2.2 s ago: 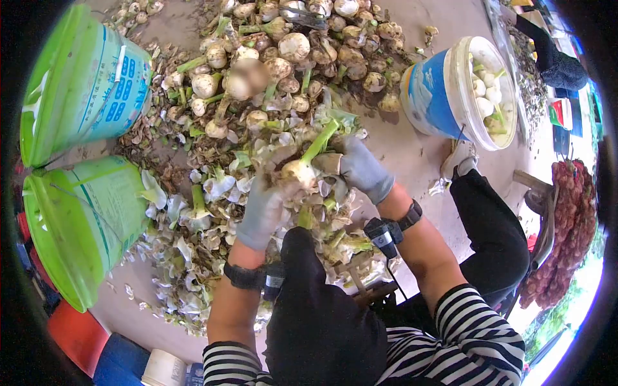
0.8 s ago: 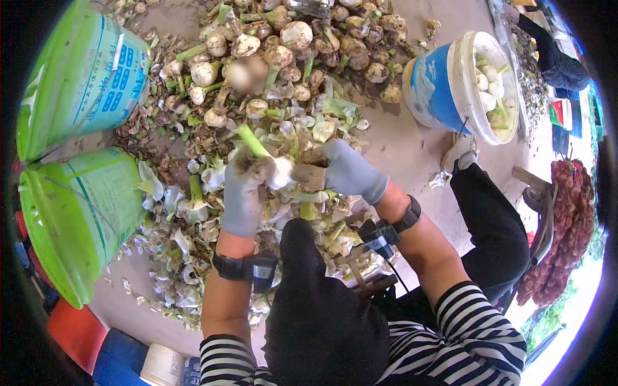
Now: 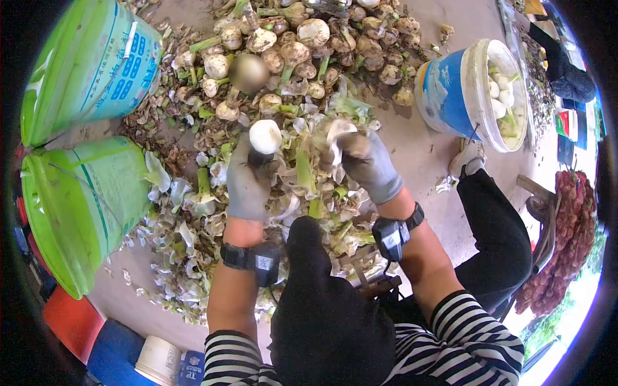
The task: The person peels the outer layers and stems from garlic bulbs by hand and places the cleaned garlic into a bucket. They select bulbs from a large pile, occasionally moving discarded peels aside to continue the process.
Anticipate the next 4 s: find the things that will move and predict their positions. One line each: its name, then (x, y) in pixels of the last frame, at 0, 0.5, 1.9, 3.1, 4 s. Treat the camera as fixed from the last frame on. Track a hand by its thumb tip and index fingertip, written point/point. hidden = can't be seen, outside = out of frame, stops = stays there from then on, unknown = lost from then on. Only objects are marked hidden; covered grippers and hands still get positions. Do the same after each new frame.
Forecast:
small garlic bulb with green stem: (270, 103) (270, 103) (292, 155) (276, 159) (273, 158)
left hand: (243, 135)/(262, 129) (172, 128)/(180, 101) (297, 151)/(295, 135) (265, 150)/(266, 135) (259, 152)/(263, 134)
right hand: (326, 149)/(315, 143) (298, 123)/(303, 103) (325, 163)/(317, 158) (294, 167)/(296, 160) (303, 160)/(299, 159)

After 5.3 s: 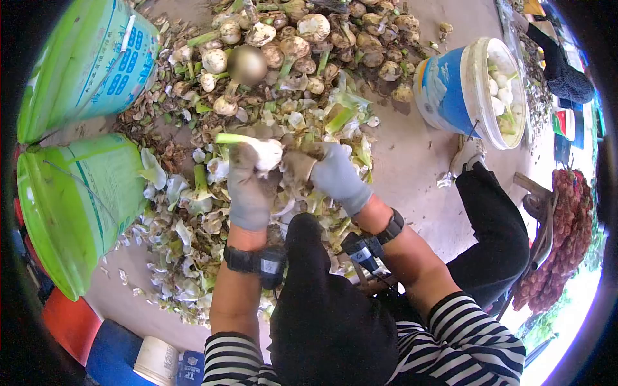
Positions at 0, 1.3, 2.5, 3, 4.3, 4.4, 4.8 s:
small garlic bulb with green stem: (267, 154) (274, 138) (259, 161) (271, 169) hidden hidden hidden
small garlic bulb with thin stem: (315, 85) (315, 85) (315, 85) (315, 85) (316, 130) (310, 137) (303, 127)
left hand: (246, 147)/(259, 130) (262, 145)/(259, 130) (243, 172)/(236, 147) (244, 180)/(243, 162) (316, 143)/(303, 113) (315, 150)/(302, 119) (305, 136)/(295, 114)
right hand: (291, 157)/(290, 160) (294, 149)/(301, 142) (295, 148)/(289, 147) (291, 161)/(288, 147) (321, 112)/(317, 109) (323, 124)/(320, 123) (330, 139)/(319, 129)

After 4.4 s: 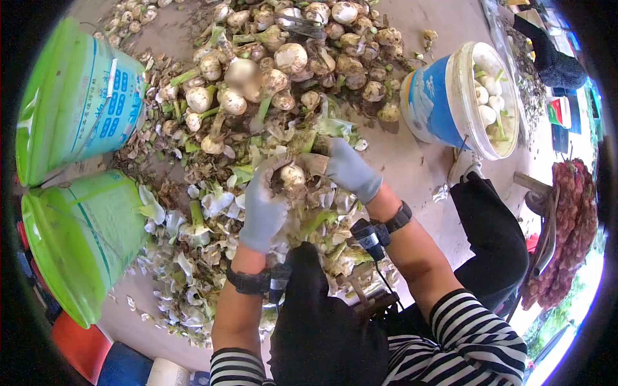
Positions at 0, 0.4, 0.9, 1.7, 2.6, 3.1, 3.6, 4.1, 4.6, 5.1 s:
small garlic bulb with thin stem: (292, 176) (280, 171) (274, 189) (266, 176) hidden hidden hidden hidden hidden hidden
muddy garlic bulb with stem: (389, 112) (389, 112) (389, 112) (389, 112) (389, 112) (345, 160) (297, 172) (288, 183) (279, 184) (251, 187)
left hand: (298, 187)/(283, 157) (282, 180)/(274, 155) (267, 173)/(270, 162) (243, 172)/(259, 164) (292, 169)/(291, 156) (331, 180)/(324, 159) (303, 190)/(292, 159) (268, 175)/(278, 165) (272, 183)/(267, 165) (225, 176)/(244, 164)
right hand: (303, 162)/(302, 160) (310, 178)/(300, 167) (311, 199)/(300, 189) (332, 182)/(324, 170) (412, 115)/(411, 108) (363, 141)/(366, 138) (329, 178)/(323, 170) (330, 215)/(319, 208) (301, 192)/(320, 181) (358, 171)/(335, 158)

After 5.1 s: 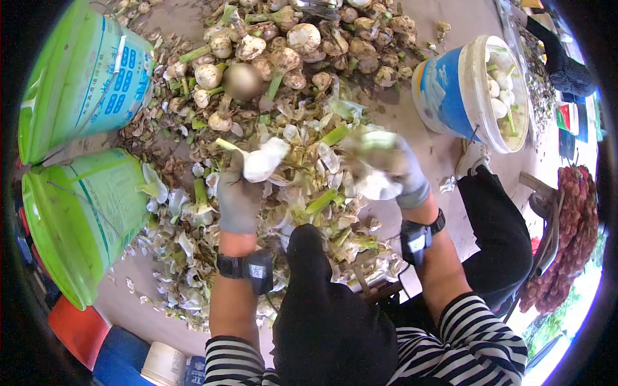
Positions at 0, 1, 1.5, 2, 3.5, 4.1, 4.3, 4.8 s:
muddy garlic bulb with stem: (258, 165) (307, 170) (334, 162) hidden hidden hidden hidden hidden
large garlic bulb with stem: (240, 81) (240, 81) (240, 81) (249, 77) (293, 148) (295, 151) (300, 153) (291, 153)
left hand: (232, 152)/(252, 140) (295, 153)/(304, 152) (321, 158)/(310, 139) (253, 88)/(243, 62) (319, 171)/(290, 128) (294, 150)/(293, 131) (285, 142)/(284, 130) (289, 149)/(281, 135)
right hand: (371, 149)/(347, 136) (348, 196)/(330, 182) (338, 179)/(341, 157) (423, 113)/(416, 103) (311, 144)/(305, 133) (329, 161)/(323, 155) (337, 165)/(328, 159) (319, 169)/(324, 145)

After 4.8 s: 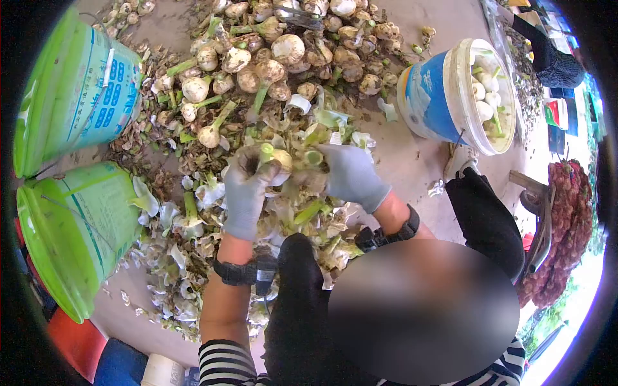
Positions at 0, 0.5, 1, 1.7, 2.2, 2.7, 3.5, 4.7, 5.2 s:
large garlic bulb with stem: (277, 165) (247, 167) (261, 185) (251, 190) (253, 172) (229, 166) hidden hidden hidden
garlic bulb with long stem: (209, 136) (209, 136) (209, 136) (209, 136) (209, 136) (209, 136) (209, 136) (276, 176) (273, 186)
left hand: (275, 162)/(267, 148) (223, 159)/(240, 149) (252, 178)/(254, 157) (229, 181)/(243, 162) (216, 162)/(236, 149) (209, 162)/(225, 149) (274, 189)/(265, 172) (284, 193)/(262, 149) (291, 186)/(282, 166)
right hand: (304, 181)/(310, 156) (389, 160)/(330, 148) (281, 188)/(293, 178) (273, 198)/(284, 190) (288, 176)/(288, 174) (284, 179)/(278, 146) (276, 156)/(246, 175) (298, 169)/(291, 167) (298, 192)/(285, 182)

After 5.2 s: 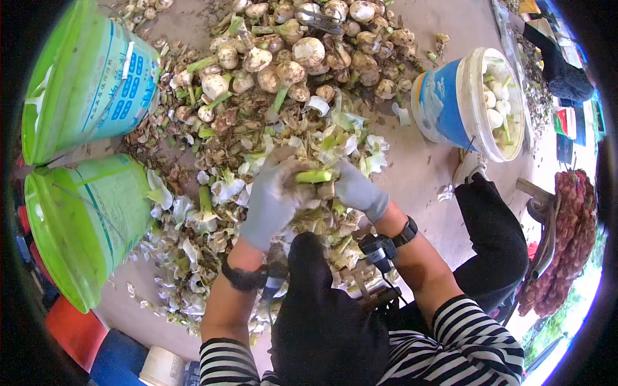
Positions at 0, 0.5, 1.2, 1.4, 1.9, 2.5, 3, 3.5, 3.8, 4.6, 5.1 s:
garlic bulb with long stem: (293, 183) (288, 185) (304, 182) (295, 170) (261, 169) hidden hidden hidden hidden hidden hidden
brownish garlic bulb with long stem: (291, 73) (291, 73) (291, 73) (291, 73) (291, 73) (291, 73) (319, 130) (320, 168) (320, 167) (291, 161) (302, 168)
left hand: (311, 184)/(303, 164) (299, 177)/(294, 153) (276, 168)/(289, 159) (267, 169)/(276, 156) (236, 169)/(254, 153) (278, 90)/(271, 70) (313, 130)/(307, 115) (347, 185)/(332, 151) (334, 174)/(331, 151) (269, 145)/(287, 138) (291, 172)/(296, 147)
right hand: (317, 191)/(304, 180) (311, 196)/(311, 175) (352, 195)/(339, 183) (337, 192)/(330, 171) (321, 161)/(316, 162) (313, 186)/(323, 175) (345, 136)/(353, 117) (352, 167)/(345, 153) (352, 165)/(345, 158) (348, 195)/(328, 174) (313, 174)/(327, 149)

